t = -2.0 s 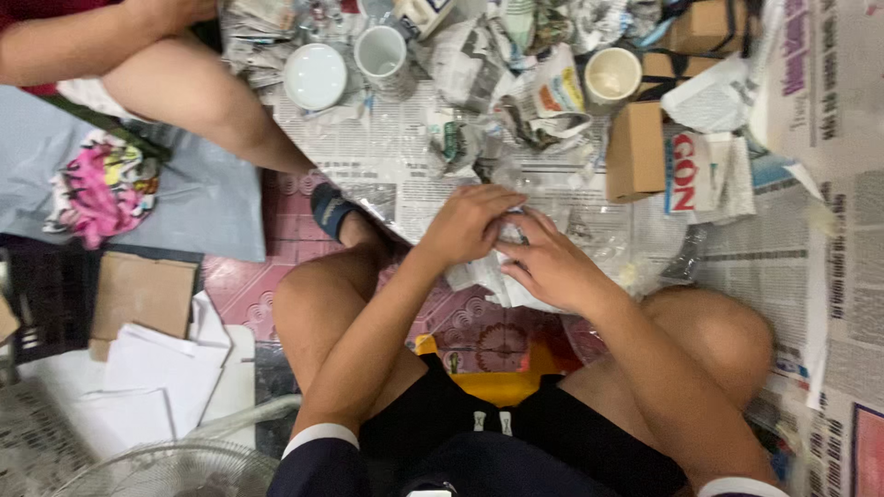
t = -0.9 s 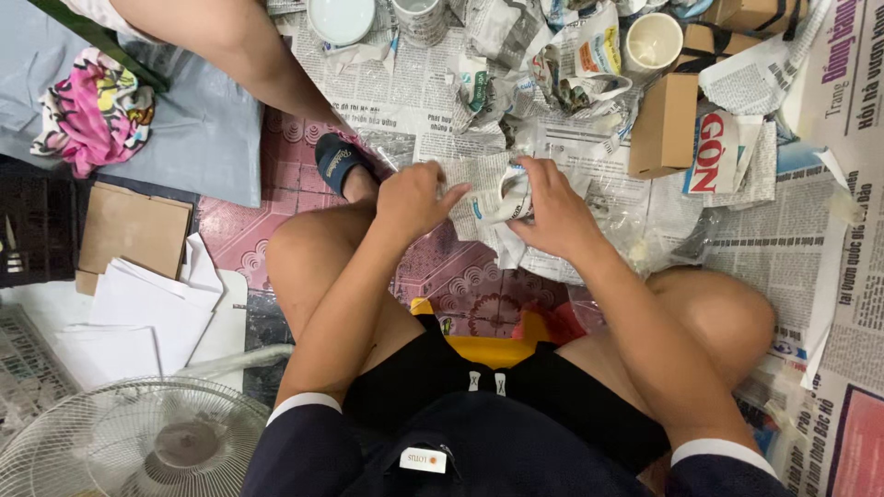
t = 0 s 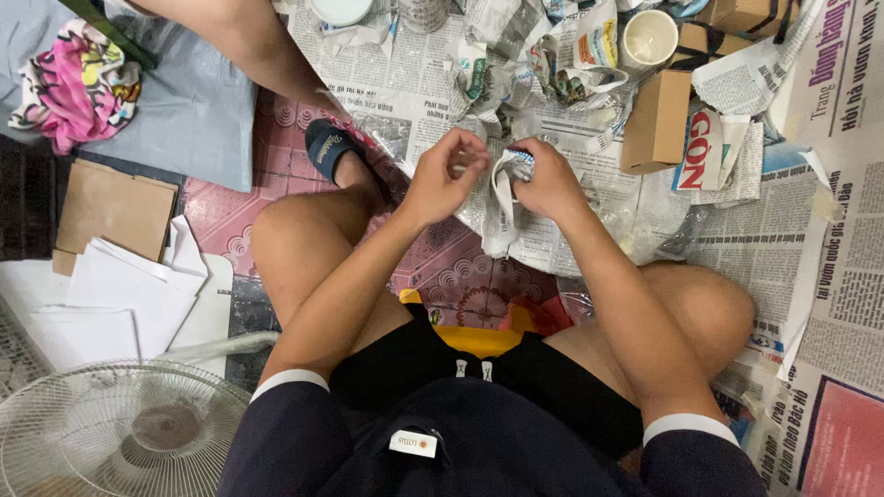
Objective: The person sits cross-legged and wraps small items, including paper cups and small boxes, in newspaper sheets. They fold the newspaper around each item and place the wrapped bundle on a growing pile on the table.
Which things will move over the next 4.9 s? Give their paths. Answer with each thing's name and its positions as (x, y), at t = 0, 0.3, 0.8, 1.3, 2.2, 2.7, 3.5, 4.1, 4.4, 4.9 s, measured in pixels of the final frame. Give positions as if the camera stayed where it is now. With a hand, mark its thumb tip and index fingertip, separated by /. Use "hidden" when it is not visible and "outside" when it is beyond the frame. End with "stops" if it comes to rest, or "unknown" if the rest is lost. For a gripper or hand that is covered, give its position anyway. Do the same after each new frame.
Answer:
newspaper-wrapped cup: (511, 179) (513, 179) (516, 176) (513, 175) (512, 187) (502, 203) (508, 195) (519, 188) (527, 178) (572, 166)
left hand: (480, 164)/(481, 151) (489, 268)/(493, 219) (505, 202)/(505, 193) (508, 191)/(490, 184) (490, 185)/(496, 152) (498, 204)/(513, 175) (488, 210)/(510, 158) (508, 221)/(523, 146) (518, 208)/(537, 125) (544, 208)/(564, 125)
right hand: (513, 181)/(517, 149) (530, 166)/(521, 142) (531, 179)/(517, 152) (521, 208)/(522, 193) (508, 218)/(509, 208) (491, 224)/(496, 176) (502, 228)/(507, 155) (496, 214)/(531, 145) (504, 208)/(548, 137) (575, 185)/(608, 141)

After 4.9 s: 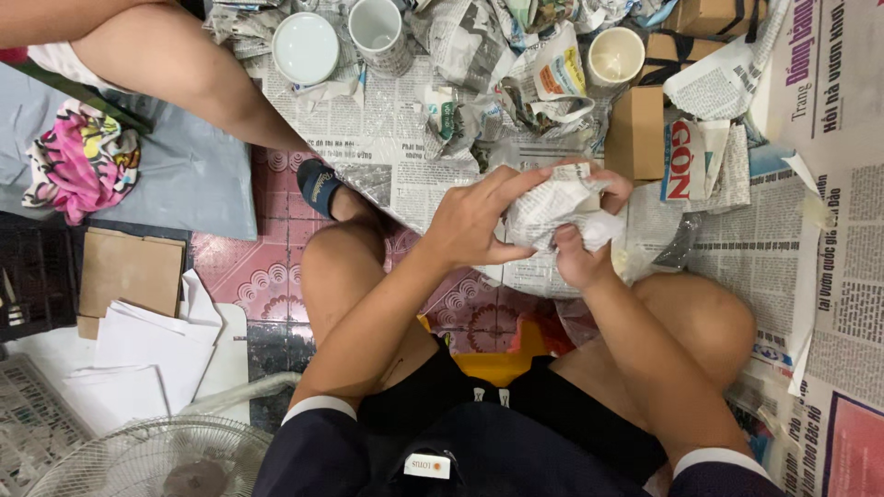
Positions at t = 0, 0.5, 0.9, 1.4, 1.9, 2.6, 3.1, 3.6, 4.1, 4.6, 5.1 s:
newspaper-wrapped cup: (555, 207) (556, 211) (557, 197) outside outside outside stops
newspaper sheet with red GON lettering: (693, 160) (693, 160) (693, 160) (693, 160) (693, 160) (693, 160) (693, 160) (693, 160) (701, 178) (768, 123) (561, 195)
left hand: (533, 250)/(541, 171) (536, 238)/(545, 172) (547, 233)/(545, 175) (579, 254)/(602, 211) (577, 255)/(599, 216) (577, 247)/(591, 214) (562, 259)/(582, 236) (554, 258)/(583, 246) (554, 265)/(586, 252) (550, 253)/(575, 241) (513, 199)/(520, 197)
right hand: (559, 230)/(587, 181) (605, 227)/(582, 183) (563, 219)/(565, 187) outside outside (649, 42)/outside (733, 106)/(753, 73) (663, 143)/(660, 131) (670, 175)/(678, 164) (724, 121)/(730, 108) (573, 230)/(568, 204)

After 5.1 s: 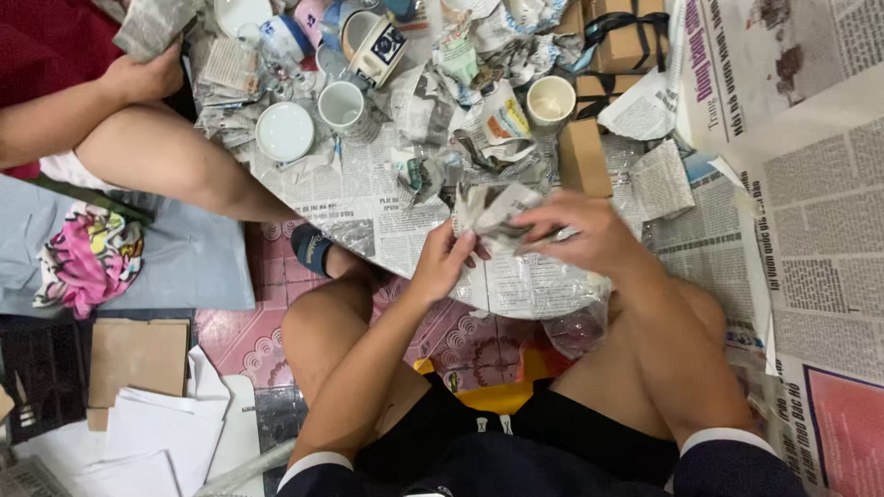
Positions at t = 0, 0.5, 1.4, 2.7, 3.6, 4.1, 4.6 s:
newspaper sheet with red GON lettering: (497, 215) (491, 226) (537, 191) (456, 230) (491, 262) (491, 241) (502, 242)
cream cup: (550, 101) (550, 101) (550, 101) (550, 101) (550, 101) (549, 96) (564, 82)
left hand: (477, 228)/(484, 226) (462, 224)/(465, 233) (474, 237)/(438, 190) (420, 235)/(416, 221) (515, 301)/(505, 244) (527, 279)/(508, 226) (530, 278)/(515, 224)
right hand: (531, 246)/(519, 224) (517, 262)/(520, 244) (655, 141)/(621, 150) (513, 175)/(515, 169) (543, 183)/(537, 170) (547, 151)/(542, 138) (557, 115)/(545, 109)

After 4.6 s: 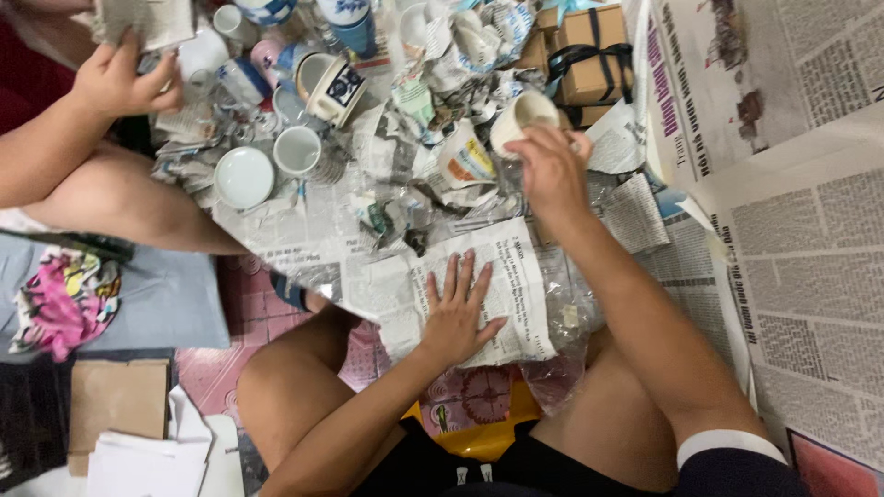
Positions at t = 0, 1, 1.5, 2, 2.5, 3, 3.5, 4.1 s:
newspaper sheet with red GON lettering: (463, 301) (455, 296) (459, 291) (462, 305) (417, 321) (465, 318) (451, 322) (435, 317)
cream cup: (525, 124) (454, 290) (452, 290) (452, 290) (423, 305) (458, 292) (457, 305) (451, 298)
left hand: (506, 319)/(488, 265) (390, 279)/(364, 263) (400, 277)/(372, 262) (407, 278)/(371, 257) (427, 312)/(422, 297) (451, 316)/(447, 296) (450, 322)/(447, 298) (395, 320)/(410, 302)
right hand: (521, 156)/(508, 150) (473, 307)/(454, 304) (501, 250)/(525, 218) (487, 254)/(491, 247) (436, 330)/(433, 312) (516, 346)/(530, 316) (463, 300)/(464, 283) (477, 328)/(459, 307)

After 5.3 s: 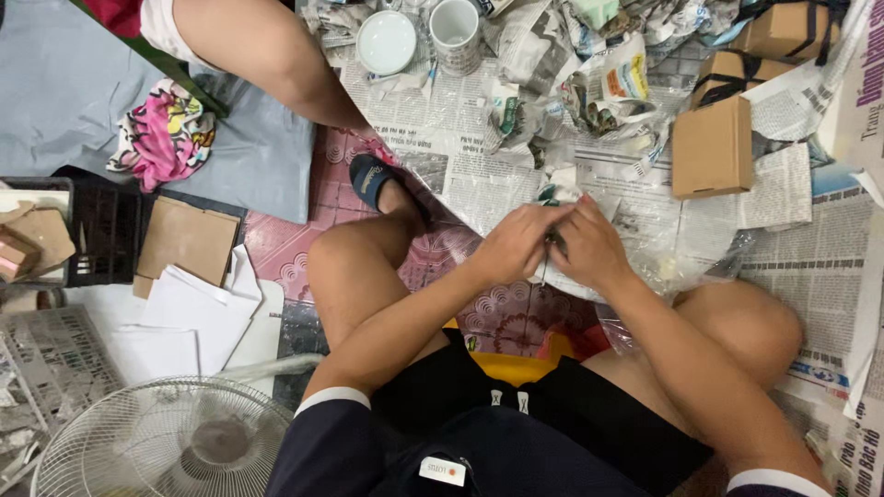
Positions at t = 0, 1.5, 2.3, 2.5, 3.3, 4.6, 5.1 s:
newspaper sheet with red GON lettering: (552, 221) (589, 20) (558, 53) (547, 58) stops
left hand: (540, 239)/(563, 207) (562, 211)/(595, 193) (522, 215)/(547, 198) (524, 219)/(541, 204) (691, 382)/(712, 385) (573, 253)/(560, 254) (519, 132)/(499, 137)
right hand: (551, 245)/(551, 216) (605, 68)/(590, 25) (558, 94)/(527, 83) (529, 166)/(502, 162) (783, 427)/(753, 395) (648, 364)/(650, 367) (544, 249)/(537, 246)

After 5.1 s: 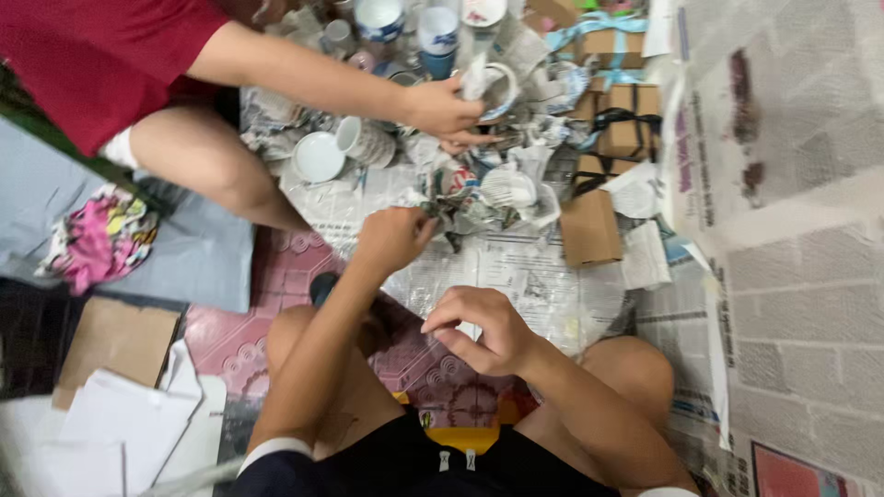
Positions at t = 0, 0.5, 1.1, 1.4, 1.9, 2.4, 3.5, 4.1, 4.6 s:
small white saucer: (318, 157) (318, 157) (318, 157) (318, 157) (318, 157) (300, 137) (470, 246) (495, 257) (511, 241)
black-and-white newspaper piece: (645, 254) (645, 254) (645, 254) (645, 254) (645, 254) (645, 254) (645, 254) (578, 216) (463, 263)
left hand: (436, 222)/(421, 226) (439, 226)/(425, 229) (433, 230)/(423, 233) (421, 218)/(413, 220) (338, 157)/(358, 168) (332, 168)/(348, 182) (436, 255)/(426, 275) (479, 261)/(454, 281) (471, 283)/(473, 240)
right hand: (439, 331)/(433, 329) (457, 316)/(457, 326) (471, 308)/(468, 311) (457, 319)/(457, 317) (420, 365)/(421, 359) (435, 346)/(438, 341) (618, 243)/(624, 215) (600, 226)/(600, 222) (469, 280)/(463, 261)

